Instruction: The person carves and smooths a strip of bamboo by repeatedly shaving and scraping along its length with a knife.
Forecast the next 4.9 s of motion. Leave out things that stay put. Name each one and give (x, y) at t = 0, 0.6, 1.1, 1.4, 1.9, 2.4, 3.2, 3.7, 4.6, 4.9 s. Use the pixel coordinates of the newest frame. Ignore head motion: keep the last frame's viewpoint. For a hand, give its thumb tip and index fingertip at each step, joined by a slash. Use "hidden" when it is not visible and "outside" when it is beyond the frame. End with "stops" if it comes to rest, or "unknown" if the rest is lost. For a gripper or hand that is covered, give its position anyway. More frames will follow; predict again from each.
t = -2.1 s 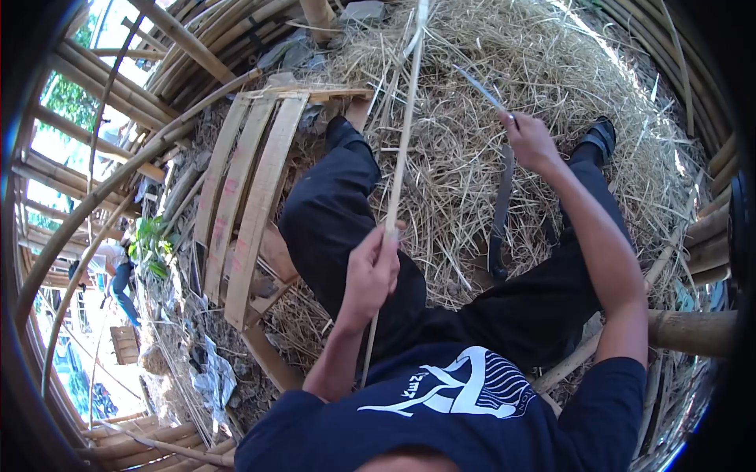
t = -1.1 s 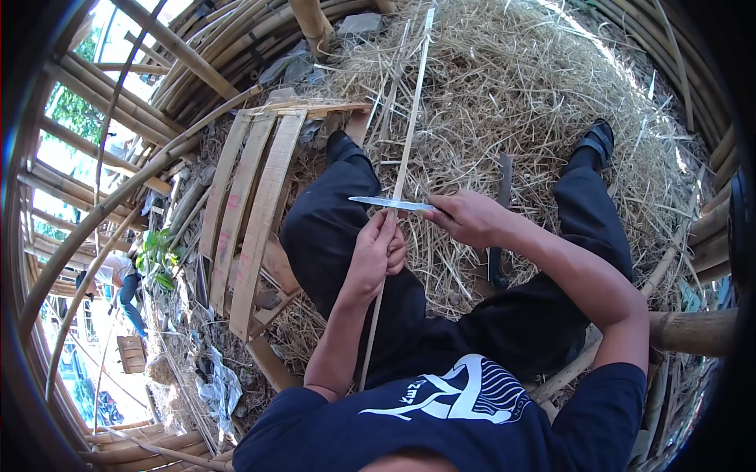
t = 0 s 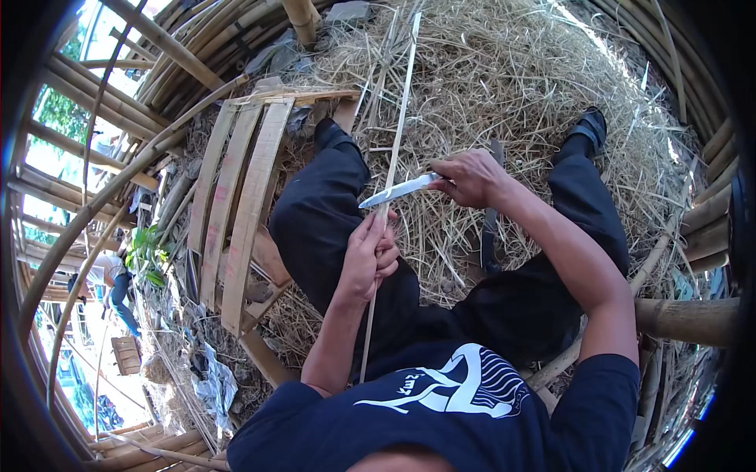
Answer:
long thin bamboo strip: (391, 177) (394, 169) (398, 177) (383, 200) (396, 170) (394, 182) (391, 180) (375, 193) (391, 208) (402, 218)
small knife with shiny blade and black handle: (416, 184) (410, 184) (415, 188) (503, 54) (406, 187) (407, 193) (401, 196) (474, 94) (410, 191) (471, 117)
left hand: (379, 216)/(395, 215) (387, 213)/(402, 204) (389, 213)/(403, 212) (366, 264)/(380, 260) (392, 203)/(397, 196) (390, 210)/(392, 203) (387, 210)/(394, 198) (372, 247)/(379, 231) (390, 226)/(396, 207) (382, 262)/(386, 239)
right hand: (426, 185)/(446, 176) (426, 192)/(445, 195) (430, 186)/(446, 180) (513, 67)/(524, 77) (421, 196)/(442, 197) (419, 190)/(441, 182) (413, 203)/(430, 201) (479, 105)/(483, 121) (419, 196)/(436, 187) (476, 123)/(491, 133)

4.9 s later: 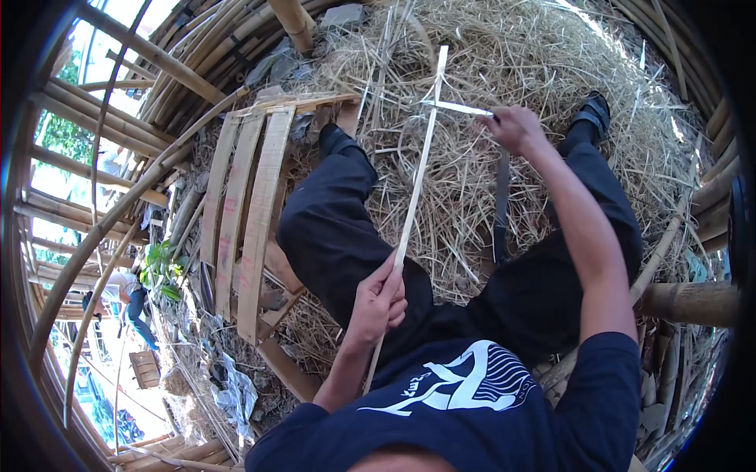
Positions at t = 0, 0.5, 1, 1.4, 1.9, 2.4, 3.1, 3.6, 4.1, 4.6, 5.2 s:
long thin bamboo strip: (410, 218) (399, 207) (389, 184) (393, 191) (415, 226) (401, 197) (411, 235) (400, 223) (428, 201) (413, 180) (431, 162)
small knife with shiny blade and black handle: (472, 111) (453, 112) (405, 188) (413, 177) (470, 118) (416, 178) (469, 132) (470, 129) (451, 152) (439, 157) (446, 150)
left hand: (392, 264)/(395, 240) (396, 230)/(410, 229) (390, 199)/(405, 201) (392, 202)/(404, 207) (409, 253)/(419, 258) (402, 217)/(411, 217) (403, 260)/(405, 251) (395, 251)/(405, 244) (422, 214)/(431, 211) (413, 186)/(425, 180) (432, 169)/(440, 162)
right hand: (477, 117)/(494, 125) (458, 121)/(480, 136) (421, 191)/(439, 193) (426, 182)/(441, 177) (477, 120)/(493, 127) (430, 183)/(453, 190) (486, 140)/(495, 144) (462, 128)/(479, 153) (429, 162)/(443, 175) (458, 168)/(473, 168) (464, 151)/(482, 148)

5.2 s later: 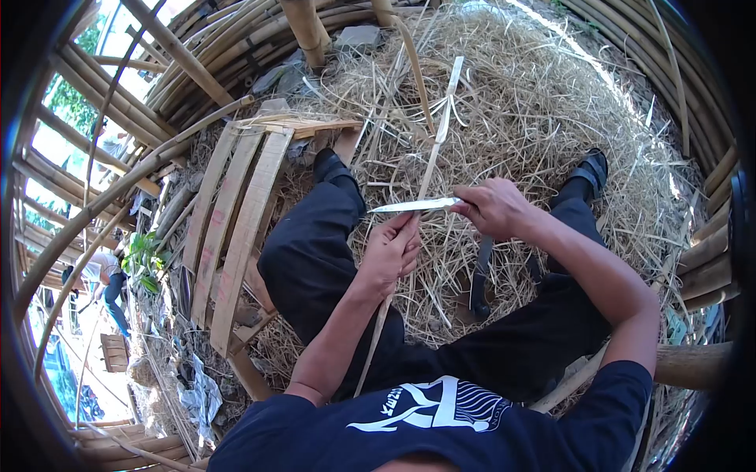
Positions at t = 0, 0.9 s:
long thin bamboo strip: (417, 215) (400, 255)
small knife with shiny blade and black handle: (435, 203) (482, 168)
left hand: (417, 222)/(426, 215) (394, 271)/(406, 260)
right hand: (452, 207)/(471, 205) (479, 171)/(502, 184)

